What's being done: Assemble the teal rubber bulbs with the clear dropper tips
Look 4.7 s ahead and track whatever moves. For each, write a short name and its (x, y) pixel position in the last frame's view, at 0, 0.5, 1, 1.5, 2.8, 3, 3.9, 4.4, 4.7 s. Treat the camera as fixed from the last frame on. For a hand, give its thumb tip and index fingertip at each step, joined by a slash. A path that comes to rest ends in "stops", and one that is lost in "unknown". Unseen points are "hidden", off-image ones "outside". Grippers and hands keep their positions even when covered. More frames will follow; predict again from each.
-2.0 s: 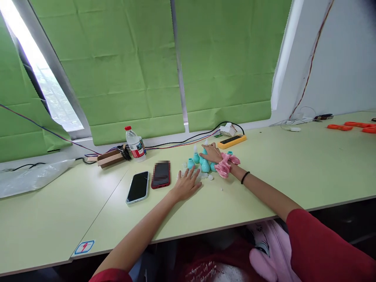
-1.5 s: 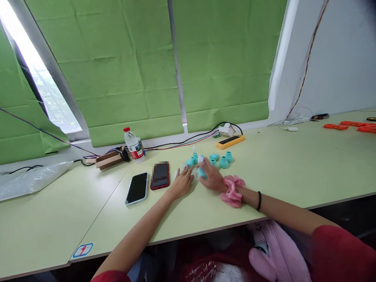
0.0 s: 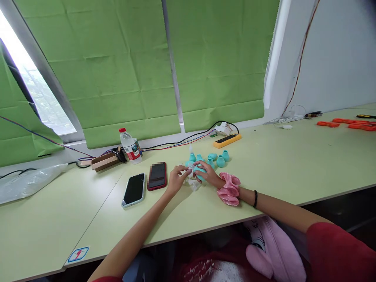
teal rubber bulb: (200, 173) (198, 173) (199, 177) (207, 165) (200, 174) (203, 168) (237, 143) (233, 147) (229, 152)
clear dropper tip: (192, 168) (191, 170) (189, 171) (183, 172) hidden hidden hidden hidden hidden
left hand: (191, 171)/(191, 171) (190, 172)/(191, 174) (189, 172)/(189, 175) (186, 171)/(186, 174) (183, 164)/(183, 177) (188, 171)/(186, 172) (198, 183)/(191, 168) (197, 183)/(193, 170) (192, 177)/(188, 168)
right hand: (194, 171)/(194, 167) (195, 174)/(194, 171) (195, 172)/(194, 170) (203, 158)/(201, 165) (193, 178)/(194, 174) (196, 170)/(197, 167) (234, 141)/(234, 140) (230, 142)/(234, 135) (191, 182)/(186, 170)

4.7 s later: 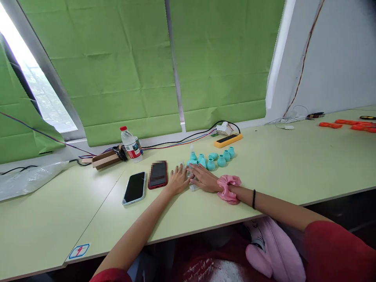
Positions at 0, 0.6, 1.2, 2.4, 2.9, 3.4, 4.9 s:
teal rubber bulb: (193, 156) (193, 156) (193, 156) (194, 135) (198, 156) (202, 176) (203, 173)
teal rubber bulb: (201, 157) (205, 146) (187, 153) stops
clear dropper tip: (192, 147) (192, 147) (192, 147) (199, 121) (197, 146) (195, 171) (195, 165)
left hand: (193, 176)/(189, 166) (190, 169)/(191, 166) (190, 166)/(192, 167) (181, 160)/(187, 161) (191, 164)/(189, 176) (183, 160)/(185, 170) (192, 166)/(195, 169)
right hand: (192, 181)/(187, 169) (194, 191)/(190, 170) (191, 181)/(190, 168) (194, 141)/(195, 131) (196, 185)/(192, 185) (197, 178)/(191, 178) (198, 166)/(196, 161)

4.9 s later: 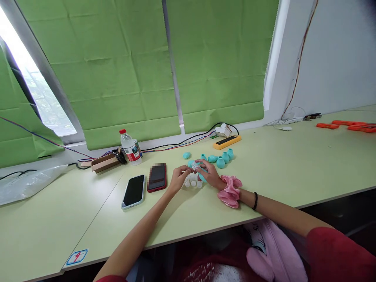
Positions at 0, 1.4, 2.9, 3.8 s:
teal rubber bulb: (202, 175) (202, 177) (208, 162) (201, 177)
clear dropper tip: (194, 167) (195, 167) (204, 152) (188, 172)
pile of clear dropper tips: (193, 180) (193, 180) (201, 175) (194, 172)
left hand: (191, 169)/(194, 172) (194, 170)/(194, 172) (196, 176)/(196, 169) (188, 164)/(185, 178)
right hand: (197, 168)/(195, 163) (197, 169)/(196, 166) (205, 155)/(203, 152) (193, 180)/(194, 179)

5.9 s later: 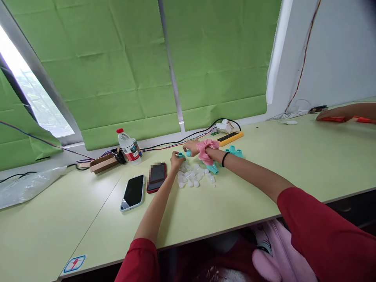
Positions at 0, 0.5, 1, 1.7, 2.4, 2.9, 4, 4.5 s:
teal rubber bulb: (213, 168) (213, 168) (213, 168) (213, 169) (214, 161) hidden (214, 162) (214, 162)
left hand: (184, 159)/(180, 153) (187, 159)/(182, 154) (187, 154)/(185, 146) (213, 153)/(213, 148) (204, 148)/(206, 148) (195, 154)/(200, 153) (191, 176)/(192, 169) (195, 181)/(190, 168)

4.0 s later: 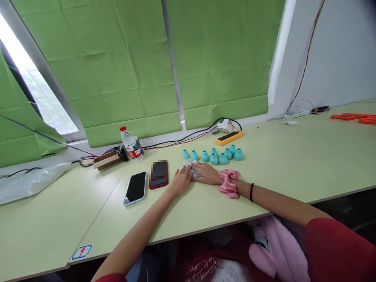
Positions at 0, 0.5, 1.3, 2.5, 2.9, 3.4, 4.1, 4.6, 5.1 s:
left hand: (192, 173)/(192, 166) (196, 177)/(191, 165) (188, 178)/(192, 170) (184, 178)/(186, 175) (182, 178)/(185, 176) (184, 177)/(184, 178) (189, 176)/(190, 174) (190, 180)/(191, 177) (191, 180)/(192, 177)
right hand: (193, 179)/(189, 168) (194, 175)/(189, 171) (197, 171)/(193, 170) (198, 184)/(190, 181) (199, 184)/(189, 181) (200, 185)/(199, 186) (193, 188)/(190, 183) (196, 182)/(192, 179) (195, 182)/(191, 175)

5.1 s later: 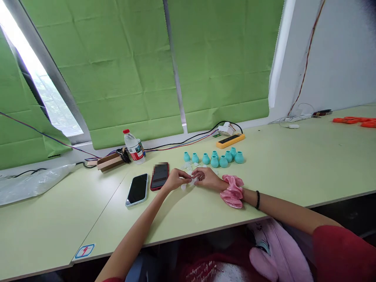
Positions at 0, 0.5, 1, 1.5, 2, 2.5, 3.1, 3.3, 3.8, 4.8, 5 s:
teal rubber bulb: (214, 162) (214, 162) (214, 162) (214, 162) (214, 162) (214, 162) (214, 162) (214, 162) (213, 162) (183, 173) (183, 174)
clear dropper tip: (193, 180) (194, 179) (194, 176) (193, 175) (193, 174) (193, 169) (215, 152) (214, 155) (212, 160) (195, 170) (195, 173)
left hand: (192, 181)/(193, 179) (192, 181)/(194, 178) (191, 177)/(196, 175) (195, 180)/(197, 171) (195, 177)/(195, 172) (194, 175)/(194, 165) (191, 176)/(195, 168) (192, 176)/(195, 170) (192, 177)/(196, 173) (191, 177)/(191, 171) (191, 179)/(192, 172)
right hand: (196, 184)/(192, 176) (195, 183)/(192, 176) (194, 180)/(193, 173) (194, 177)/(195, 171) (193, 177)/(194, 175) (195, 171)/(195, 169) (213, 154)/(216, 153) (212, 159)/(214, 157) (211, 163)/(213, 161) (197, 174)/(196, 169) (197, 176)/(194, 172)

